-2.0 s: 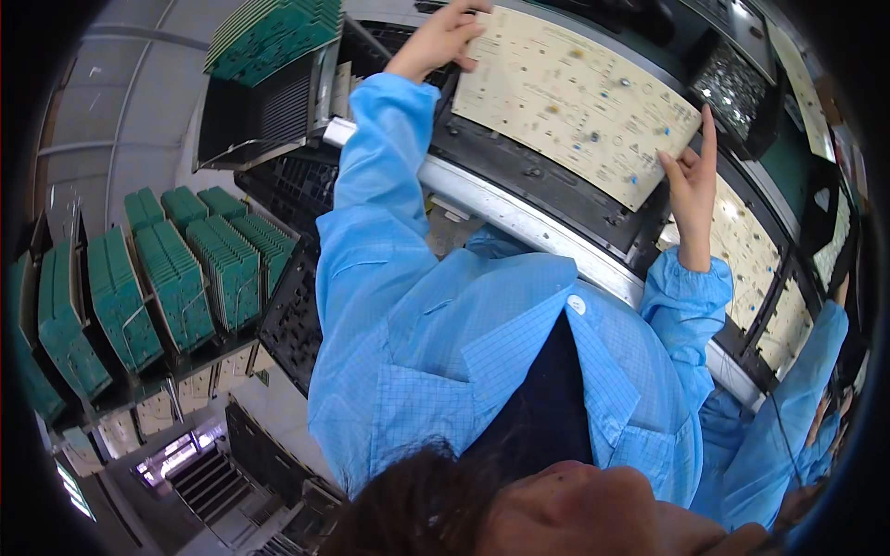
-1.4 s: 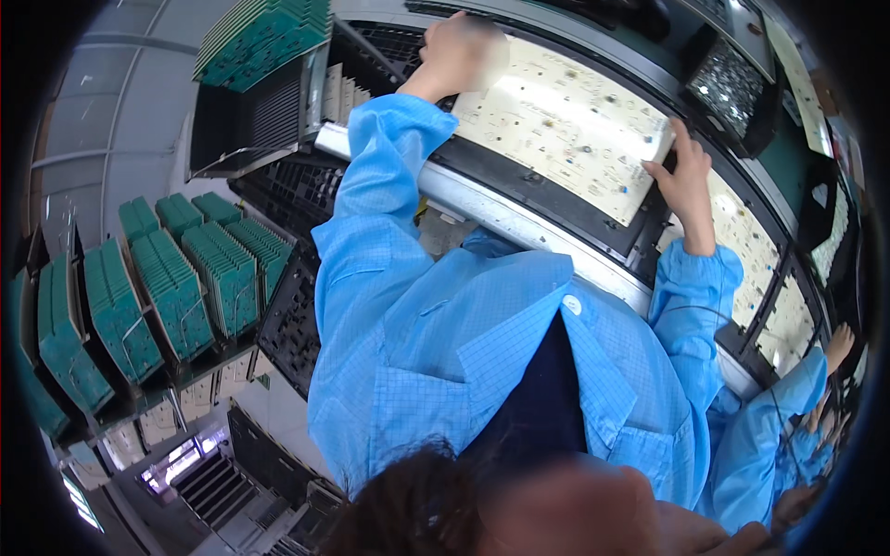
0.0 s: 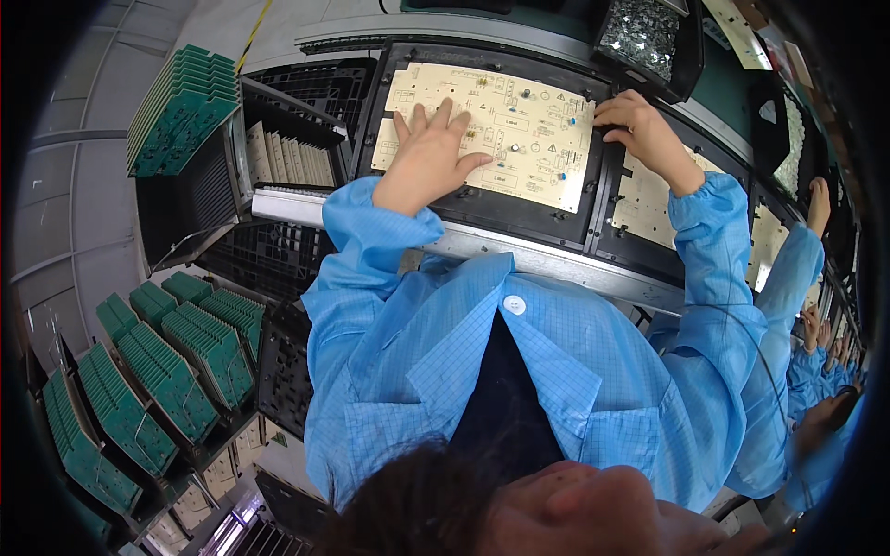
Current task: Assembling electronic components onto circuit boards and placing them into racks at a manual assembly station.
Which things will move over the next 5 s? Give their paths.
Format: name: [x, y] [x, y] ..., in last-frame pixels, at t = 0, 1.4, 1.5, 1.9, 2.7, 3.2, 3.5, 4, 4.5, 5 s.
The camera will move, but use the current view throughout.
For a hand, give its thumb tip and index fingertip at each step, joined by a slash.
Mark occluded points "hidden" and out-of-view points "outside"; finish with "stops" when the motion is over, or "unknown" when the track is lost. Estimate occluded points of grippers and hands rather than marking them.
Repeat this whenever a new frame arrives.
left hand: [485, 158]/[463, 115] [463, 184]/[475, 171] [465, 181]/[475, 166] [392, 180]/[372, 165] [385, 142]/[382, 130] [393, 109]/[386, 93] [401, 83]/[399, 74] [418, 56]/[419, 47] [420, 70]/[425, 63] [473, 78]/[478, 65]
right hand: [611, 133]/[601, 117] [556, 217]/[559, 202] [555, 211]/[558, 199] [561, 190]/[556, 172] [516, 200]/[505, 172] [516, 203]/[506, 175] stops

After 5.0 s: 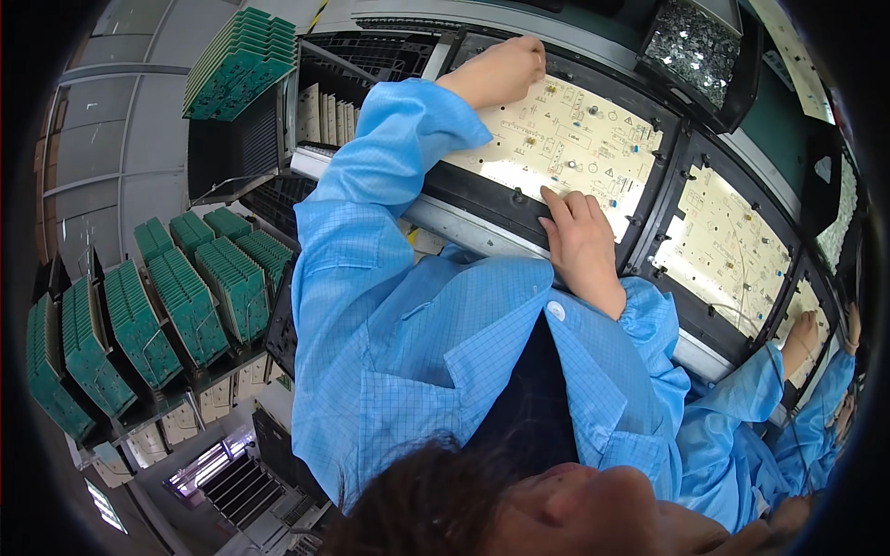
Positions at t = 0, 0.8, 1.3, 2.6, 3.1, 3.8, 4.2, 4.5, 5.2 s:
left hand: [540, 79]/[547, 66] [563, 83]/[557, 73] [406, 44]/[403, 38] [408, 51]/[408, 45] [401, 47]/[404, 44] [386, 46]/[388, 43] [391, 43]/[393, 40] [401, 42]/[404, 39] [411, 49]/[416, 44]
right hand: [550, 221]/[549, 191] [558, 233]/[559, 202] [716, 50]/[717, 38] [698, 40]/[700, 46] [697, 34]/[699, 38] [691, 34]/[693, 37] [697, 43]/[700, 44] [714, 43]/[711, 36] [681, 93]/[681, 83]

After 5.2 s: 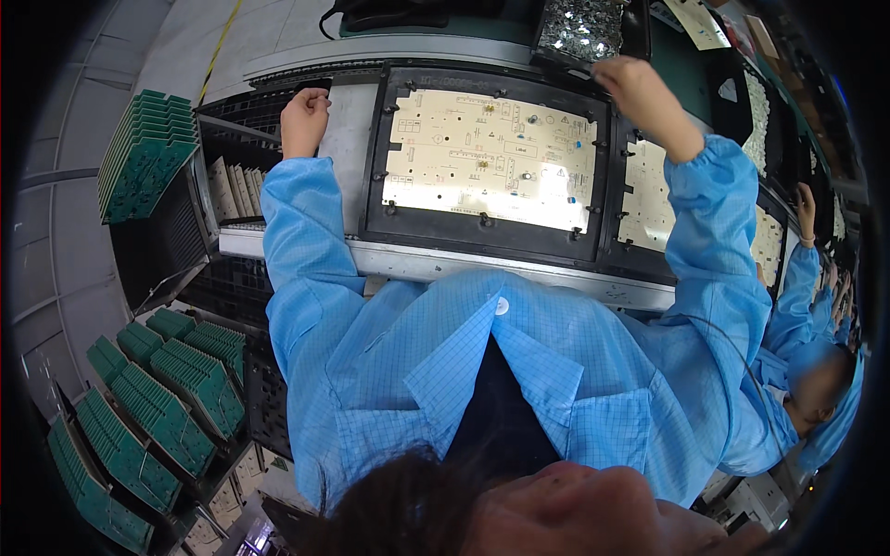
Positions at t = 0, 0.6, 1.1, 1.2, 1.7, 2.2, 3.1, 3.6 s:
cream printed circuit board: [489, 156] [489, 156] [489, 156] [489, 156] [487, 158] [572, 192] stops
black board carrier tray: [489, 164] [489, 164] [489, 164] [489, 163] [484, 166] [552, 198] stops
left hand: [320, 99]/[323, 92] [330, 100]/[334, 96] [370, 134]/[368, 123] [372, 144]/[371, 127] [353, 150]/[349, 133] [554, 130]/[557, 117] [556, 103]/[559, 100] [561, 107]/[560, 106]
right hand: [600, 80]/[598, 69] [570, 146]/[566, 139] [603, 56]/[599, 53] [602, 44]/[600, 47] [666, 107]/[662, 101] [618, 202]/[615, 195] [587, 113]/[596, 93] [593, 103]/[604, 88]

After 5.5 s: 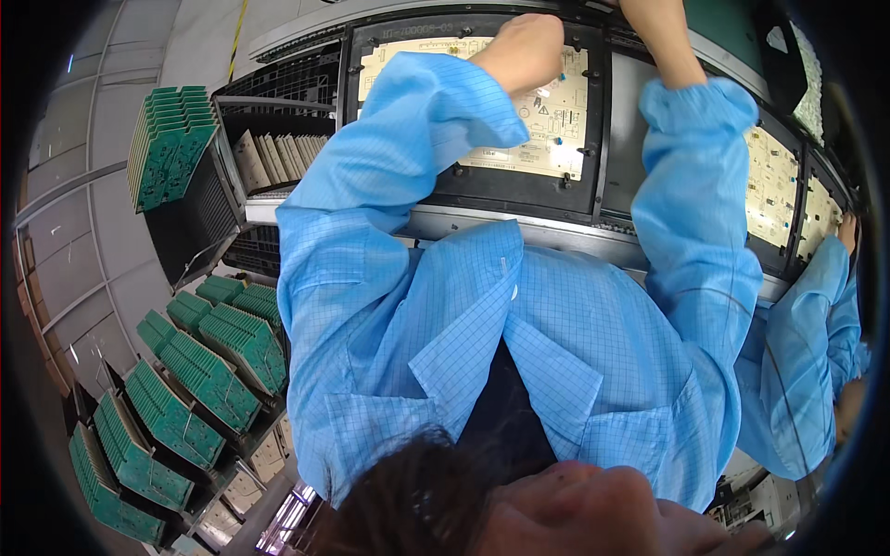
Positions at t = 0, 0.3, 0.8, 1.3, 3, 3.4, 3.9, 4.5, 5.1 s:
left hand: [547, 56]/[546, 48] [541, 78]/[537, 70] [534, 45]/[533, 42] [541, 40]/[543, 37] [543, 52]/[546, 44] [543, 97]/[540, 89] [542, 97]/[549, 96] [551, 108]/[553, 99] [557, 114]/[556, 110]
right hand: outside [598, 45]/[597, 37] [594, 43]/[597, 36] [591, 48]/[592, 45] outside outside outside [581, 72]/[580, 70] [594, 105]/[593, 101]

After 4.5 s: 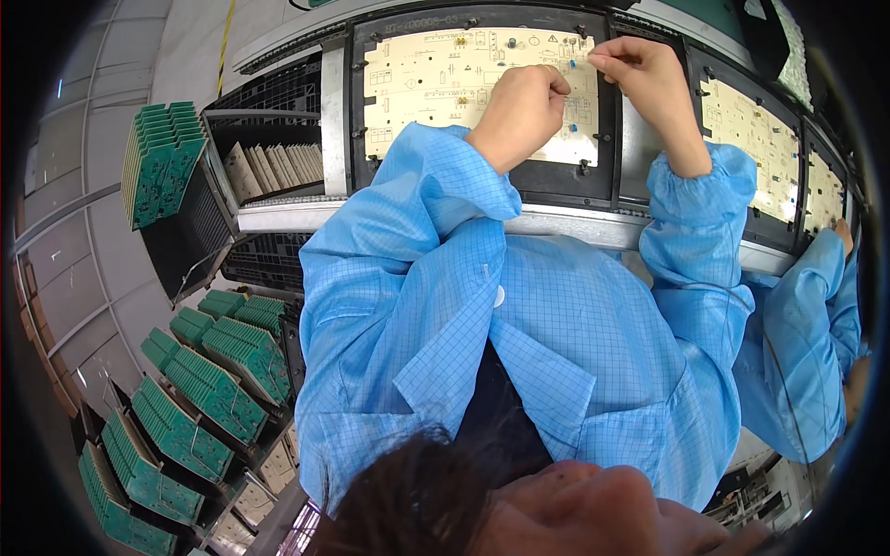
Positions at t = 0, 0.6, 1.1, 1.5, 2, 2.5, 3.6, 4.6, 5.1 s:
cream printed circuit board: [476, 92] [476, 92] [476, 92] [476, 92] [476, 92] [476, 92] [476, 92] [520, 87] [506, 102]
black board carrier tray: [480, 104] [480, 104] [480, 104] [480, 104] [480, 104] [480, 104] [480, 104] [542, 104] [529, 109]
left hand: [563, 96]/[563, 88] [567, 102]/[565, 99] [562, 86]/[559, 75] [560, 78]/[556, 76] [538, 84]/[542, 81] [567, 102]/[567, 99] [574, 101]/[573, 99] [405, 119]/[425, 103] [404, 119]/[432, 99]
right hand: [591, 60]/[590, 58] [604, 93]/[602, 89] [596, 101]/[596, 82] [591, 99]/[587, 81] [563, 80]/[566, 71] [607, 91]/[609, 87] [597, 98]/[596, 89] [466, 159]/[458, 148] [404, 185]/[396, 173]

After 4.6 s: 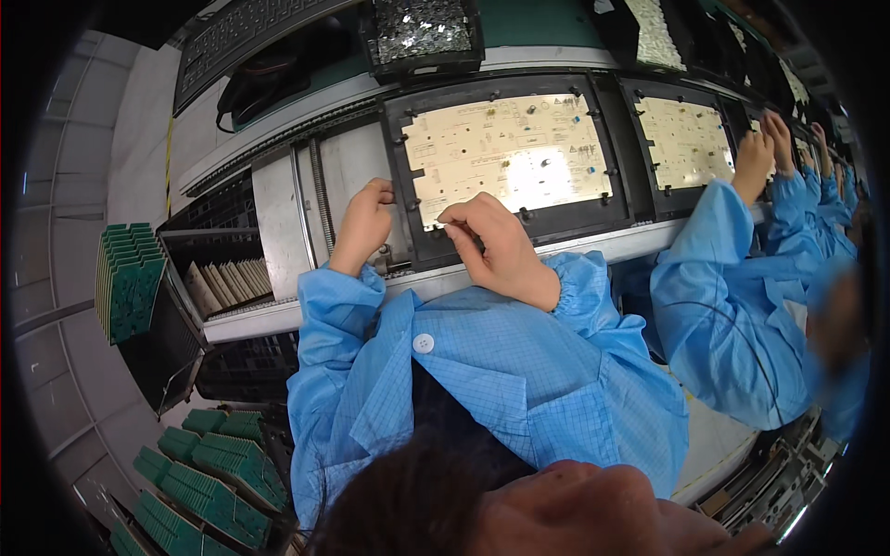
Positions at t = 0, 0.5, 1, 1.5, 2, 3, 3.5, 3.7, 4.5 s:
cream printed circuit board: [506, 156] [494, 169] [441, 165] stops
black board carrier tray: [506, 165] [498, 173] [455, 172] stops
black board carrier tray: hidden hidden [293, 456] [293, 456] [293, 464] [290, 207] [296, 203] [297, 206] [307, 193]
green-backed circuit board: [135, 300] [135, 300] [135, 300] [135, 300] [135, 300] [135, 300] [135, 300] [135, 300] [123, 241]
left hand: [377, 206]/[391, 188] [378, 206]/[399, 183] [306, 239]/[275, 217] [344, 513]/[354, 518] [315, 526]/[333, 514] [213, 259]/[225, 274] [234, 244]/[243, 266] [131, 249]/[115, 281] [95, 281]/[80, 298]
right hand: [456, 229]/[449, 220] [406, 264]/[397, 255] [349, 280]/[341, 271] [303, 405]/[289, 397] [291, 419]/[274, 409] [384, 235]/[392, 189] [378, 204]/[386, 156] [372, 183]/[375, 138] [387, 186]/[382, 152]

